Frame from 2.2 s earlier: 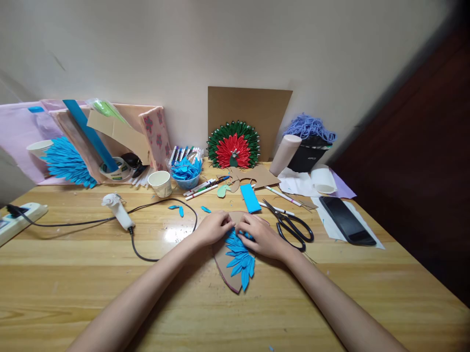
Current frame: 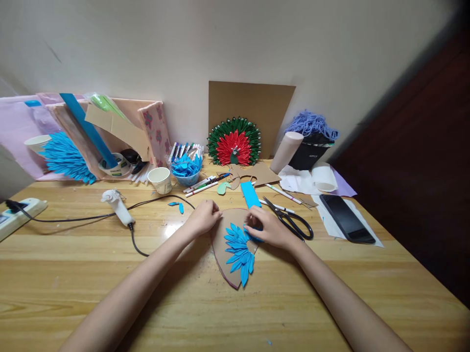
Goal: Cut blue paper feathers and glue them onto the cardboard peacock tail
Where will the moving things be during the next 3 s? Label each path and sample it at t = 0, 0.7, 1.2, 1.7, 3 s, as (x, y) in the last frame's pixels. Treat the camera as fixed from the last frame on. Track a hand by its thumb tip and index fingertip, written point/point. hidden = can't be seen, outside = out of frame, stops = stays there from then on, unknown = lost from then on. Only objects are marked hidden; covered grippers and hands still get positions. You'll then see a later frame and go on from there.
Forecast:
fan-shaped cardboard tail with blue feathers: (234, 247) (238, 252) (233, 229) (244, 192) (235, 196)
left hand: (222, 212)/(219, 212) (221, 216)/(217, 221) (225, 200)/(221, 208) (230, 199)/(225, 189) (228, 199)/(215, 182)
right hand: (247, 228)/(247, 226) (251, 222)/(253, 220) (258, 209)/(256, 205) (269, 195)/(262, 197) (258, 203)/(253, 202)

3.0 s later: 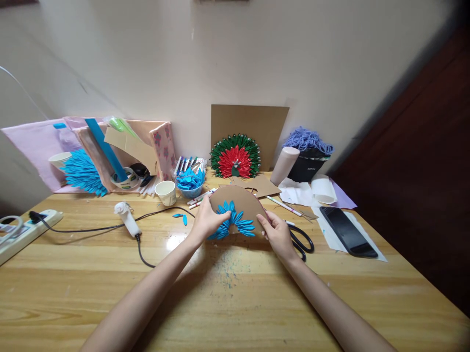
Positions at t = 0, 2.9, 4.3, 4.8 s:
fan-shaped cardboard tail with blue feathers: (236, 208) (246, 204) (250, 209) (250, 209)
left hand: (230, 212)/(217, 196) (221, 252)/(242, 270) (179, 225)/(182, 220) (183, 222)/(185, 220)
right hand: (258, 216)/(254, 215) (271, 208)/(266, 208) (188, 220)/(188, 221) (186, 216)/(187, 220)

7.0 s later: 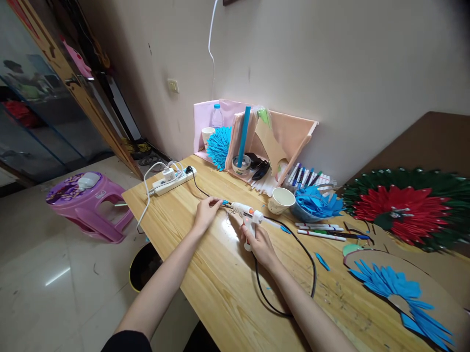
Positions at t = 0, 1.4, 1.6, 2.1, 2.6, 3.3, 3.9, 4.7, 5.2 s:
fan-shaped cardboard tail with blue feathers: (400, 290) (400, 290) (400, 290) (394, 279) (390, 270) (350, 331) (351, 337) (351, 339) outside
white hot glue gun: (248, 217) (256, 209) (249, 200) (252, 204) stops
small blue paper feather: (225, 203) (222, 201) (223, 205) (293, 248) (401, 284) (387, 308) (381, 310) hidden hidden
left hand: (222, 201)/(223, 202) (221, 199)/(220, 200) (221, 206)/(220, 205) (291, 251)/(285, 242) (407, 288)/(383, 270) (391, 306)/(378, 296) (383, 300)/(372, 298) (382, 314)/(377, 313) (393, 327)/(386, 326)
right hand: (244, 226)/(243, 236) (249, 216)/(244, 218) (245, 206)/(244, 204) (402, 275)/(388, 266) outside (438, 330)/(416, 318) (395, 324)/(400, 330) (404, 327)/(404, 333) (407, 325)/(404, 329)

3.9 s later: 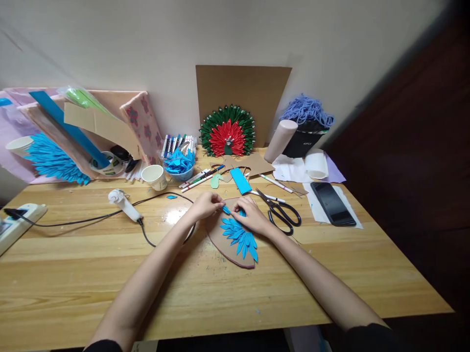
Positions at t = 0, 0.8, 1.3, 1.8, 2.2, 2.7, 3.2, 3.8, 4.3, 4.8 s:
fan-shaped cardboard tail with blue feathers: (234, 234) (235, 234) (240, 236) (242, 238) (241, 236) (241, 234) (243, 235) (230, 233) (242, 185) (241, 187)
left hand: (225, 204)/(224, 207) (229, 211)/(230, 213) (233, 214)/(234, 216) (234, 218)/(234, 216) (231, 215)/(231, 213) (221, 208)/(219, 207) (226, 211)/(223, 216) (234, 194)/(234, 193) (240, 194)/(219, 168) (237, 193)/(217, 164)
right hand: (232, 212)/(235, 213) (235, 210)/(237, 213) (236, 208)/(237, 211) (237, 207)/(238, 210) (237, 207)/(238, 209) (234, 215)/(236, 211) (241, 202)/(238, 207) (251, 201)/(246, 203) (271, 186)/(266, 187) (269, 188)/(264, 188)

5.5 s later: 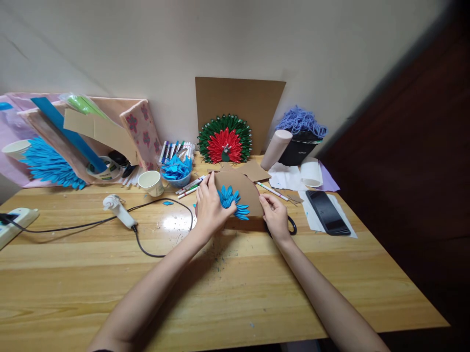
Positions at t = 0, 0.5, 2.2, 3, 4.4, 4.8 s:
fan-shaped cardboard tail with blue feathers: (236, 196) (235, 196) (247, 206) stops
small blue paper feather: (195, 205) (195, 205) (195, 205) (195, 210) (115, 231) (84, 242)
left hand: (233, 202)/(217, 173) (233, 200)/(218, 173) (164, 239)/(182, 240) (173, 216)/(180, 218) (98, 235)/(111, 237) (71, 245)/(79, 245)
right hand: (261, 198)/(257, 198) (261, 198)/(256, 198) (200, 208)/(200, 210) (199, 209)/(199, 211) (143, 219)/(144, 211) (110, 228)/(119, 224)

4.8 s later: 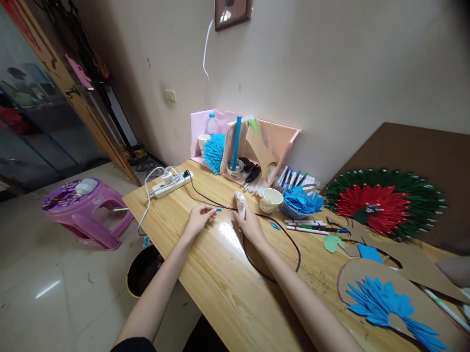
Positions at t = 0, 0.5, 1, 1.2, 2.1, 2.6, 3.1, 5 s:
white hot glue gun: (241, 204) (253, 223) (249, 227) (247, 229) (247, 228) (247, 228) (246, 229) (276, 216)
small blue paper feather: (218, 210) (224, 218) (222, 216) (222, 216) (222, 217) (222, 217) (221, 216) (361, 292)
left hand: (219, 209)/(217, 210) (222, 214)/(223, 216) (221, 214)/(220, 210) (220, 213)/(220, 210) (222, 214)/(219, 210) (221, 214)/(219, 210) (221, 214)/(219, 210) (366, 289)/(358, 284)
right hand: (235, 212)/(238, 212) (251, 232)/(245, 232) (246, 237)/(242, 242) (245, 239)/(240, 240) (245, 239)/(243, 244) (245, 239)/(246, 248) (245, 240)/(246, 249) unknown

